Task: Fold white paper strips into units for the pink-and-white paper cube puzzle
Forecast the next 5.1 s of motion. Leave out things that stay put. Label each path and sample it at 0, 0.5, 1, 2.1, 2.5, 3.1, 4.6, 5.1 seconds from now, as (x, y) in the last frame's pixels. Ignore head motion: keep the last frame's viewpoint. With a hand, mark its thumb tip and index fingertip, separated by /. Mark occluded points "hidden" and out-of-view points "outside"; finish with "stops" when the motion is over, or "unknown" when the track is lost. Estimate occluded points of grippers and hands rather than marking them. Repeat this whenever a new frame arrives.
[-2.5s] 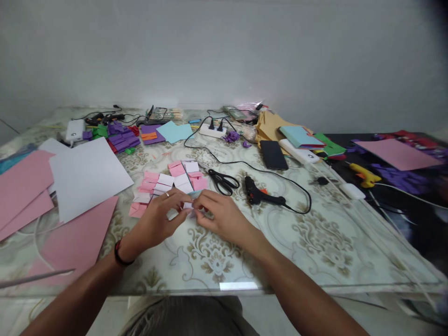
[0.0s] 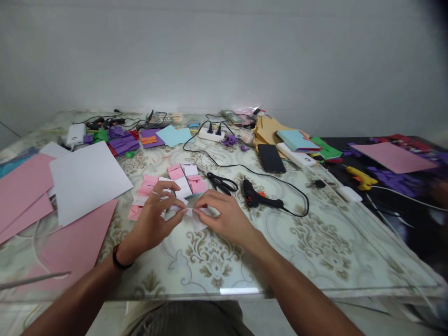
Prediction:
white paper strip: (194, 216) (193, 213) (193, 211) (199, 209) (209, 203) (199, 214) (189, 208) (188, 210)
left hand: (183, 207)/(185, 210) (181, 205)/(185, 208) (181, 205)/(186, 207) (180, 213)/(185, 218) (181, 201)/(183, 185) (189, 209)/(191, 207) (180, 209)/(181, 201) (184, 203)/(186, 195)
right hand: (196, 208)/(196, 213) (194, 206)/(193, 211) (195, 205)/(190, 204) (200, 212)/(198, 216) (207, 195)/(208, 197) (194, 199)/(193, 205) (194, 210)/(194, 211) (199, 210)/(187, 217)

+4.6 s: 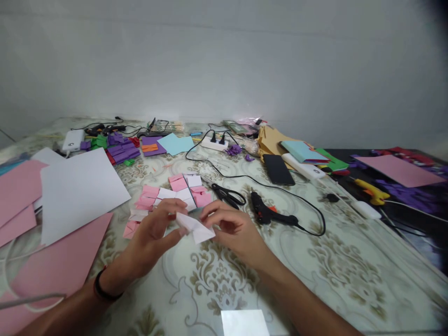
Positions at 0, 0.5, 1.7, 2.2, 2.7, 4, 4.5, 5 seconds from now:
white paper strip: (195, 228) (193, 228) (189, 238) (189, 252) (185, 243) (191, 219) (193, 218) (191, 223)
left hand: (184, 228)/(186, 218) (188, 220)/(190, 209) (190, 231)/(194, 220) (193, 250)/(197, 235) (189, 228)/(193, 222) (190, 229)/(187, 238) (191, 238)/(187, 227) (188, 233)/(188, 236)
right hand: (202, 230)/(201, 231) (206, 229)/(193, 238) (196, 249)/(190, 241) (194, 277)/(190, 273) (191, 265)/(181, 256) (196, 230)/(195, 235) (198, 229)/(200, 231) (200, 228)/(204, 232)

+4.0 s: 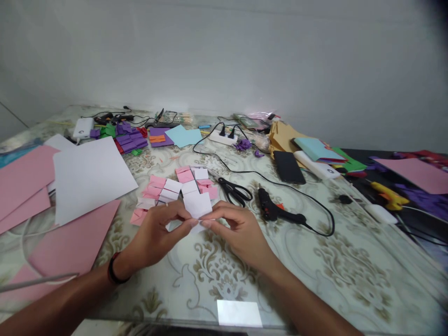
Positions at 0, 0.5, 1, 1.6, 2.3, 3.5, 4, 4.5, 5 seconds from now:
white paper strip: (198, 209) (200, 208) (198, 213) (198, 213) (196, 231) (195, 230) (196, 236) (191, 221) (195, 220)
left hand: (196, 219)/(193, 227) (197, 227)/(194, 216) (195, 222)/(194, 225) (192, 221)/(190, 218) (203, 231)/(200, 237) (201, 224)/(203, 236) (201, 228)/(199, 250) (195, 213)/(194, 229) (198, 219)/(192, 230)
right hand: (202, 220)/(201, 224) (204, 219)/(206, 221) (206, 218)/(211, 222) (206, 214)/(210, 213) (200, 222)/(208, 232) (199, 219)/(208, 232) (199, 221)/(205, 232) (195, 222)/(204, 232) (197, 222)/(209, 231)

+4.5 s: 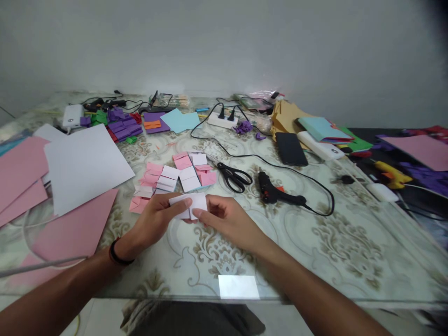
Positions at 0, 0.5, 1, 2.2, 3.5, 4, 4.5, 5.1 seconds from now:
white paper strip: (188, 206) (193, 205) (192, 202) (191, 205) (195, 218) (197, 223) (197, 220) (192, 214)
left hand: (193, 199)/(192, 214) (196, 204)/(190, 216) (195, 200)/(195, 209) (201, 202)/(202, 206) (201, 215)/(200, 226) (199, 214)/(190, 236) unknown
right hand: (193, 208)/(202, 216) (194, 207)/(207, 216) (201, 201)/(206, 198) (201, 199)/(205, 200) (196, 209)/(200, 215) (196, 211)/(198, 215) (194, 206)/(197, 211) (196, 210)/(197, 211)

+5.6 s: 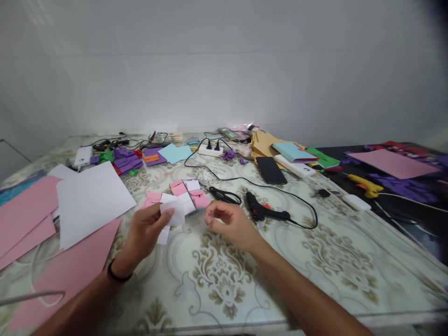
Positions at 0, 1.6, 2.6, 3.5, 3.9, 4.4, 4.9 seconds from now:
white paper strip: (176, 209) (190, 224) (187, 225) (189, 232) (188, 231) (194, 216) (192, 221)
left hand: (175, 213)/(173, 224) (183, 234)/(179, 245) (185, 221)/(185, 209) (190, 228)/(188, 226) (189, 226)/(178, 230) (188, 234)/(195, 229) (186, 231)/(183, 234)

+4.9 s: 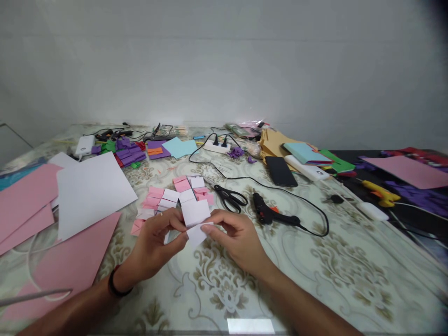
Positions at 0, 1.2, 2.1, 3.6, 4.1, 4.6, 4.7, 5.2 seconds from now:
white paper strip: (197, 221) (193, 234) (194, 237) (192, 232) (191, 229) (191, 222) (195, 227) (195, 230)
left hand: (189, 232)/(187, 235) (197, 230)/(189, 240) (195, 229)/(194, 240) (193, 228)/(183, 240) (194, 228)/(189, 244) (193, 224)/(192, 230) (196, 230)/(195, 227) (197, 236)/(192, 207)
right hand: (202, 225)/(202, 228) (195, 227)/(201, 230) (196, 227)/(203, 233) (192, 232)/(193, 237) (192, 232)/(188, 238) (197, 230)/(199, 234) (200, 226)/(199, 227) (203, 225)/(200, 218)

